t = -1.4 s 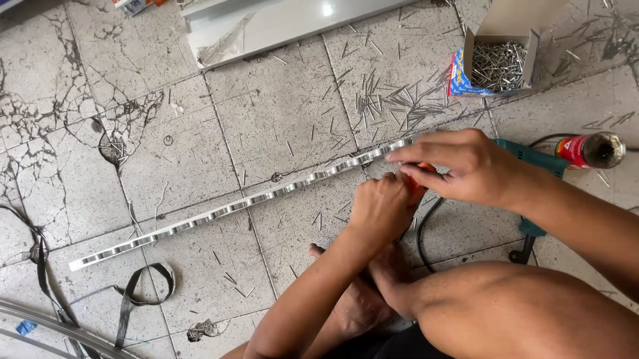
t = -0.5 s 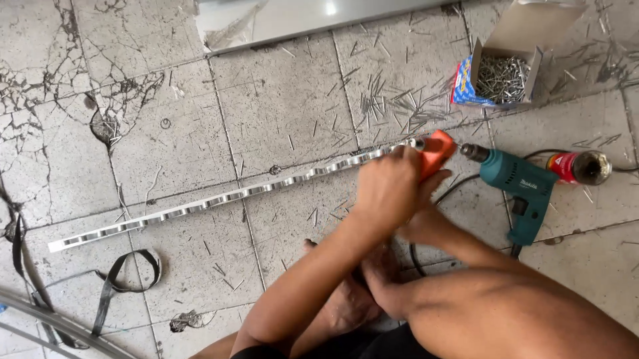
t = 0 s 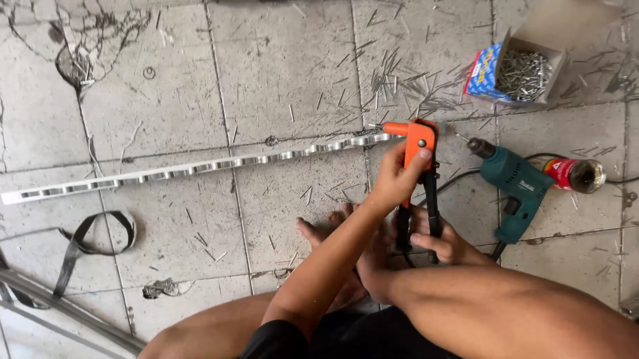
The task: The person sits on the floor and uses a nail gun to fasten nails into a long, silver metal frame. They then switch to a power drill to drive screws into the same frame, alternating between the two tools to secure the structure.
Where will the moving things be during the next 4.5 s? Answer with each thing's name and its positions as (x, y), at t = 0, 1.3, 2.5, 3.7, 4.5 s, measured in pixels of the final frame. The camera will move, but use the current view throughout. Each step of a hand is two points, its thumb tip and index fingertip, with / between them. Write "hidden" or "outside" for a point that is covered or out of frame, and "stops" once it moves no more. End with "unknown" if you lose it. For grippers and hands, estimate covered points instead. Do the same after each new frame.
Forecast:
orange and black hand rivet gun: (419, 179) (416, 181) (412, 175) (404, 176) (411, 174)
left hand: (426, 150)/(424, 162) (398, 150)/(422, 163) (392, 148)/(419, 165) (375, 148)/(411, 165) (383, 139)/(412, 160)
right hand: (394, 237)/(388, 219) (460, 236)/(462, 233) (405, 220)/(421, 230) (403, 219)/(421, 224) (417, 220)/(430, 227)

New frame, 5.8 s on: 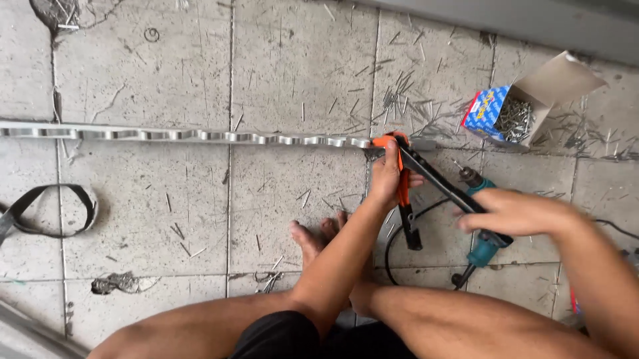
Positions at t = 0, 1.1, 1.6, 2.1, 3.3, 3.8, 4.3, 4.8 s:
orange and black hand rivet gun: (411, 176) (404, 181) (401, 187) (389, 200) (392, 198) (401, 193) (398, 193) (403, 195)
left hand: (390, 138)/(408, 162) (374, 154)/(371, 149) (374, 151)/(374, 145) (409, 159)/(422, 175) (405, 163)/(416, 183) (407, 161)/(418, 182) (401, 165)/(417, 184) (413, 165)/(427, 187)
right hand: (451, 225)/(474, 226) (418, 214)/(421, 232) (414, 219)/(426, 233) (430, 230)/(432, 235) (439, 262)/(450, 259) (431, 258)/(447, 258) (408, 244)/(415, 243) (471, 265)/(468, 273)

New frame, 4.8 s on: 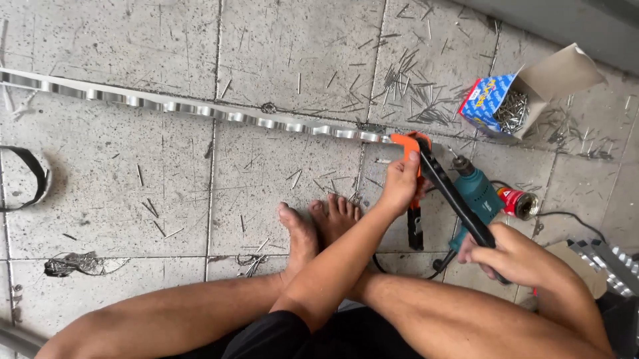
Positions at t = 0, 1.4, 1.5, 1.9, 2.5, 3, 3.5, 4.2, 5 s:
orange and black hand rivet gun: (425, 182) (405, 216) (386, 211) (419, 221) (419, 221) (419, 221) (394, 193) (462, 189) (450, 164)
long silver metal frame with wavy strip: (208, 110) (186, 99) (186, 98) (200, 105) (200, 106) (203, 104) (203, 101) (213, 100) (214, 100)
left hand: (415, 150)/(426, 174) (384, 187)/(358, 187) (372, 185)/(346, 185) (388, 158)/(374, 140) (378, 140)/(381, 129) (381, 136)/(392, 124) (383, 141)/(392, 138) (387, 138)/(394, 137) (389, 140)/(395, 139)
right hand: (468, 255)/(464, 262) (395, 134)/(393, 132) (396, 134)/(394, 131) (392, 139)/(391, 133) (399, 139)/(400, 138) (401, 144)/(402, 144) (360, 199)/(372, 177) (445, 206)/(450, 221) (439, 179)/(453, 194)

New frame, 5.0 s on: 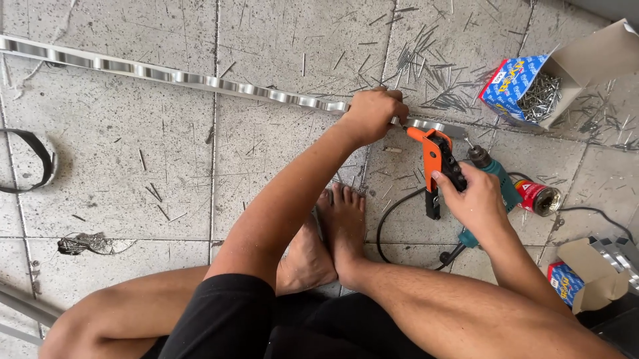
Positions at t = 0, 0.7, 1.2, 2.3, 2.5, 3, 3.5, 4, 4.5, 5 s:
orange and black hand rivet gun: (439, 170) (419, 162) (395, 169) (405, 158) (409, 158) (407, 159) (396, 168) (398, 185) (405, 183) (417, 190)
left hand: (393, 128)/(399, 127) (393, 129)/(399, 127) (388, 120)/(405, 106) (413, 125)/(430, 147) (414, 125)/(428, 147) (394, 121)/(421, 143) (371, 129)/(414, 145) (389, 118)/(420, 141) (429, 129)/(426, 146) (425, 129)/(426, 148)
right hand: (443, 172)/(457, 189) (441, 174)/(453, 184) (422, 181)/(442, 176) (411, 204)/(429, 214) (408, 202)/(424, 211) (406, 200)/(416, 205) (410, 214)/(425, 204) (418, 225)/(421, 210) (434, 234)/(444, 237) (409, 222)/(419, 226)

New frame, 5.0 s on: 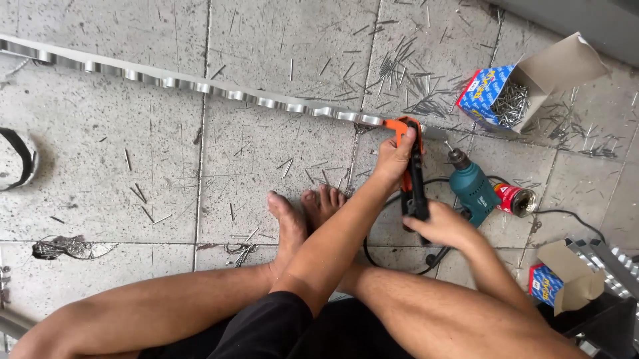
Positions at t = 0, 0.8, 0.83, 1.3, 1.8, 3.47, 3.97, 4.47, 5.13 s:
orange and black hand rivet gun: (412, 170) (416, 162) (416, 163) (412, 169) (407, 159) (437, 137) (440, 125) (427, 132) (434, 227)
long silver metal frame with wavy strip: (205, 87) (205, 87) (205, 87) (205, 87) (205, 87) (205, 87) (205, 87) (205, 87) (245, 105)
left hand: (414, 128)/(416, 147) (402, 108)/(411, 128) (403, 111)/(411, 129) (399, 119)/(406, 131) (413, 130)/(412, 140) (291, 209)/(286, 201) (339, 171)/(348, 178) (339, 153)/(340, 103) (327, 135)/(351, 89)
right hand: (401, 218)/(411, 223) (404, 219)/(416, 213) (403, 215)/(416, 211) (425, 237)/(430, 232) (404, 212)/(413, 212) (455, 186)/(448, 172) (434, 178)/(446, 173) (425, 184)/(431, 187) (440, 287)/(451, 273)

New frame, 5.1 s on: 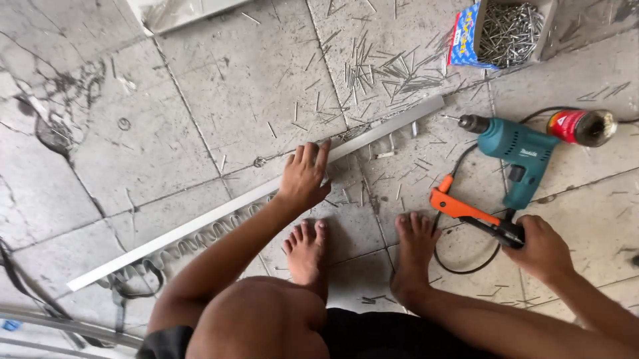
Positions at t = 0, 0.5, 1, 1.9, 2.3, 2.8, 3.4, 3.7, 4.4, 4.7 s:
orange and black hand rivet gun: (475, 214) (330, 179) stops
long silver metal frame with wavy strip: (255, 197) (245, 201) (225, 207) (231, 205) (233, 204) (230, 205) (229, 205) (230, 205) (229, 206) (240, 195)
teal power drill: (518, 150) (518, 150) (532, 154) (445, 205) (439, 206) (423, 209) (415, 210) (413, 210) (413, 201) (481, 179)
left hand: (327, 185)/(326, 143) (318, 178)/(319, 164) (310, 167)/(304, 147) (333, 174)/(343, 154) (335, 171)/(342, 153) (336, 171)/(342, 155) (334, 168)/(342, 157) (335, 168)/(342, 157) (333, 171)/(341, 154) (316, 174)/(335, 138)

